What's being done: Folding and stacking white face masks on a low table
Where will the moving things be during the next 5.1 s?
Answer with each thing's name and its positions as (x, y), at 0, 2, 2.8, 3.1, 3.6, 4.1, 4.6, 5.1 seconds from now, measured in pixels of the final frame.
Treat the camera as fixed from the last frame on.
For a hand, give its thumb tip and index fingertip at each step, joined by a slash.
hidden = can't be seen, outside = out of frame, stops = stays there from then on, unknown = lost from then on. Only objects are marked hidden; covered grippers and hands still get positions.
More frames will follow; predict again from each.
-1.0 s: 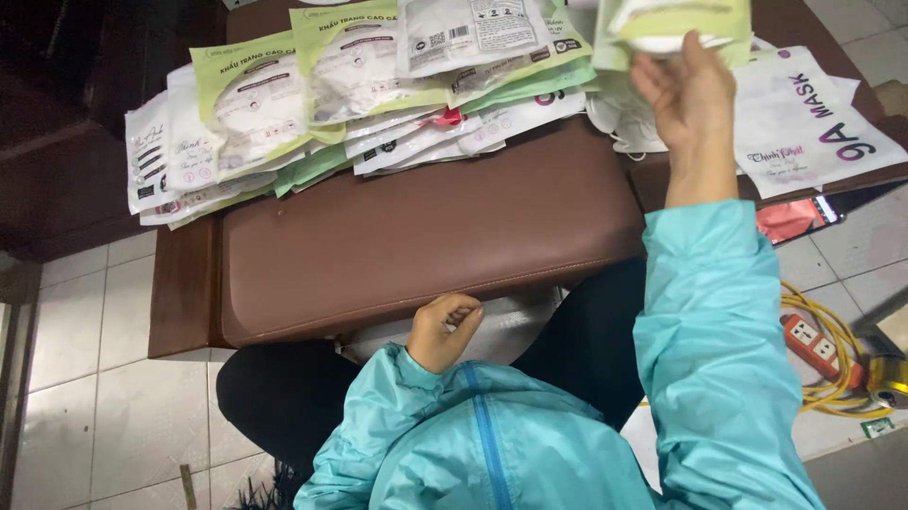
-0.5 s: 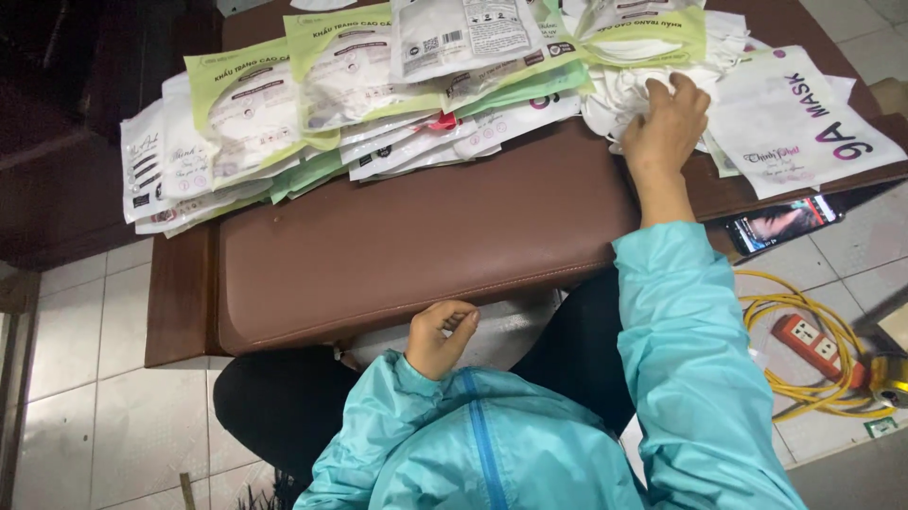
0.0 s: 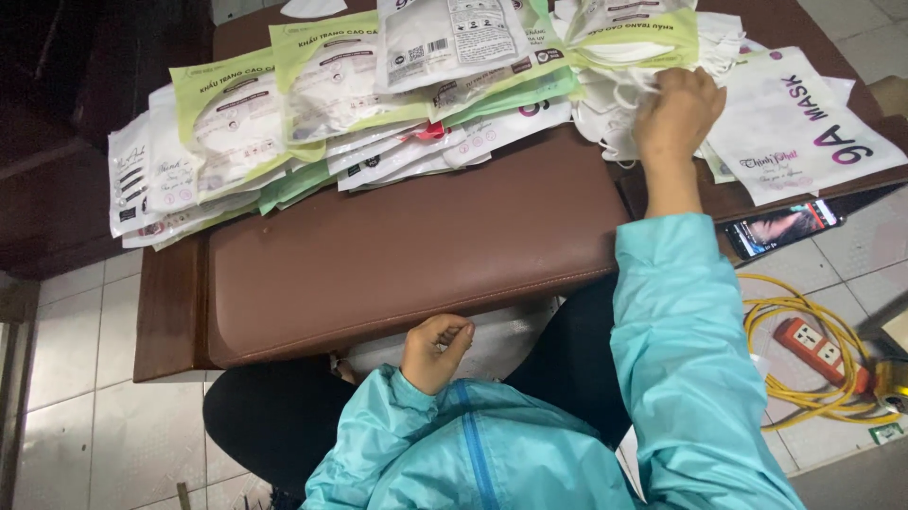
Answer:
heap of loose white masks: (655, 88) hidden (666, 63) stops
stack of folded white masks: hidden hidden hidden (634, 102) (474, 221) (471, 219) (455, 220) (456, 212)
left hand: (472, 328)/(472, 329) (488, 344)/(490, 345) (490, 241)/(492, 244) (479, 229)/(479, 222) (455, 219)/(450, 216) (446, 219)/(434, 209) (441, 213)/(438, 200) (432, 214)/(429, 211)

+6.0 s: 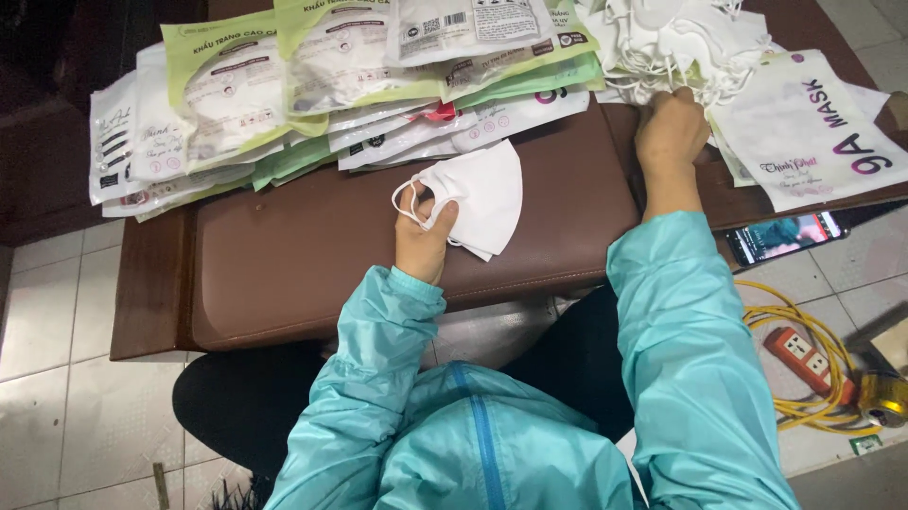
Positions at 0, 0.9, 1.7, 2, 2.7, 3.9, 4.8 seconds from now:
stack of folded white masks: (475, 198) (481, 201) (481, 209) (479, 207) (467, 214) (486, 210) (490, 209)
small bunch of white masks: (645, 88) (605, 151) (610, 155) (622, 157) (671, 169) stops
left hand: (453, 204)/(427, 181) (463, 211)/(464, 197) (470, 215)/(421, 168) (464, 210)/(452, 187) (451, 202)/(448, 187) (471, 213)/(459, 186) (475, 214)/(465, 195)
right hand: (647, 108)/(657, 106) (635, 150)/(663, 120) (622, 151)/(649, 134) (640, 154)/(656, 128) (504, 186)/(513, 129) (608, 142)/(638, 98) (608, 147)/(637, 103)

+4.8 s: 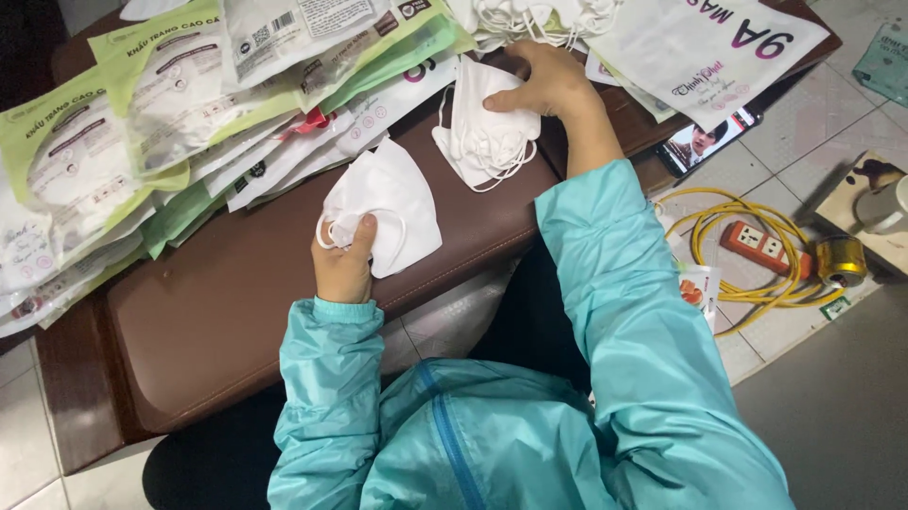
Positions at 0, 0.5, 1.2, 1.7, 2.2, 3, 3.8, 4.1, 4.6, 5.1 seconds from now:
stack of folded white masks: (386, 207) (383, 207) (390, 210) (391, 210) (393, 210) (401, 227) (396, 209) stops
white face mask: (490, 111) (486, 76) hidden hidden hidden hidden hidden hidden hidden hidden
white face mask: hidden hidden hidden (478, 119) (474, 118) (379, 172) hidden hidden hidden hidden
left hand: (370, 217)/(357, 199) (364, 217)/(326, 186) (365, 216)/(323, 184) (366, 216)/(339, 190) (368, 217)/(350, 200) (335, 208)/(338, 187) (368, 214)/(352, 197) stops
right hand: (489, 106)/(508, 51) (516, 36)/(527, 33) (444, 102)/(446, 101) (469, 100)/(489, 60) (473, 109)/(494, 80) (394, 152)/(402, 137) (482, 113)/(492, 76) (480, 114)/(489, 94) (490, 108)/(494, 84) (498, 78)/(506, 72)

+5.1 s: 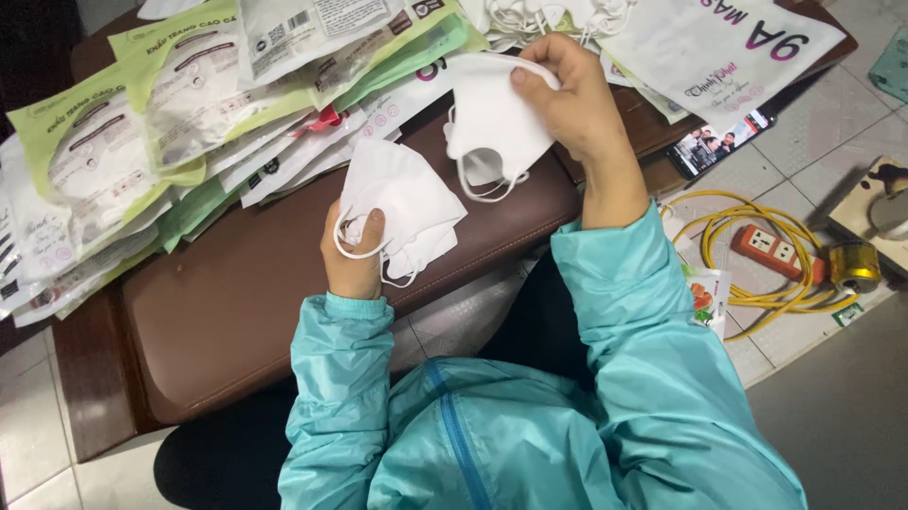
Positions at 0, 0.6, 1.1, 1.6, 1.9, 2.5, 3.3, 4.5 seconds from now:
stack of folded white masks: (404, 203) (405, 209) (406, 208) (407, 221) (405, 202) (404, 201) (414, 217) (410, 210)
white face mask: hidden (474, 130) (491, 126) (435, 144) hidden hidden hidden hidden
white face mask: hidden hidden hidden hidden (472, 151) (487, 139) (418, 201) hidden
left hand: (378, 212)/(362, 192) (378, 211)/(367, 200) (381, 212)/(369, 199) (378, 209)/(364, 193) (384, 208)/(363, 194) (386, 210)/(365, 194) (396, 218)/(378, 198) (388, 222)/(379, 201)
right hand: (512, 76)/(520, 71) (470, 119)/(477, 105) (511, 106)/(515, 90) (464, 117)/(467, 107) (455, 141)/(460, 122) (503, 136)/(529, 96) (417, 153)/(414, 134) (555, 36)/(557, 23)

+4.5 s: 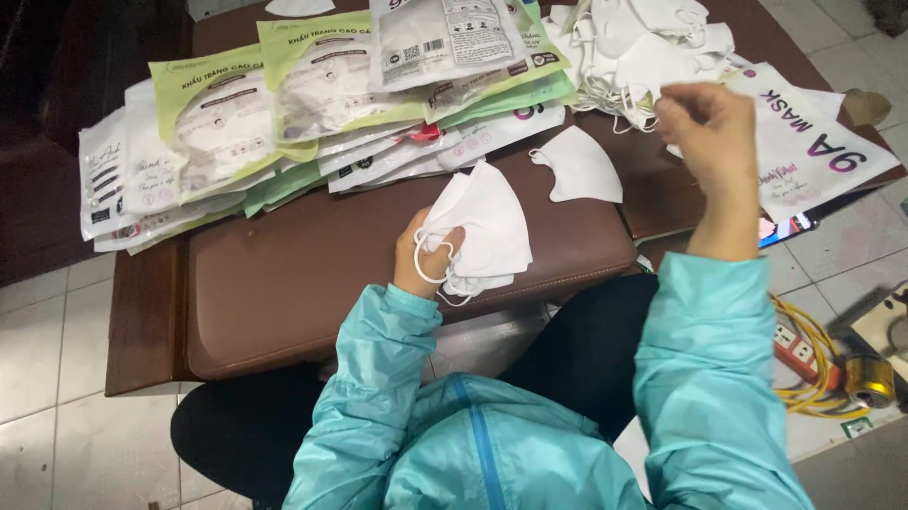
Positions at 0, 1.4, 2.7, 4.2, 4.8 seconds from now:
white face mask: (653, 64) (653, 64) (653, 64) (641, 57) (478, 198)
left hand: (458, 232)/(451, 212) (462, 226)/(449, 206) (458, 226)/(444, 207) (459, 221)/(442, 202) (458, 226)/(436, 195)
right hand: (649, 103)/(652, 93) (570, 162)/(593, 130) (615, 116)/(626, 99) (672, 83)/(673, 85) (500, 214)/(519, 153)

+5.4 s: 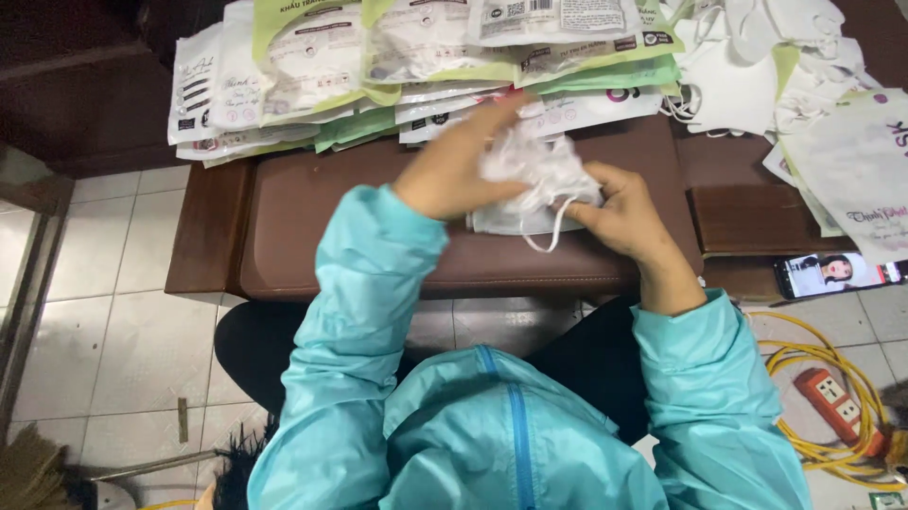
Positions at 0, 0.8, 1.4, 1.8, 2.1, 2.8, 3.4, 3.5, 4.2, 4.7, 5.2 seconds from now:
stack of folded white masks: (539, 184) (528, 196) (531, 202) (529, 192) (527, 184) (505, 192) stops
left hand: (523, 194)/(530, 96) (525, 227)/(469, 138) (523, 236)/(478, 137) (530, 216)/(499, 150) (519, 201)/(472, 142) (490, 166)/(502, 163) stops
right hand: (554, 207)/(562, 191) (528, 219)/(583, 122) (529, 227)/(572, 115) (524, 220)/(545, 133) (534, 213)/(543, 164) (557, 195)/(548, 149) (546, 191)/(539, 173) (548, 187)/(542, 172) (544, 194)/(549, 142) (542, 191)/(537, 161) (542, 197)/(538, 168)

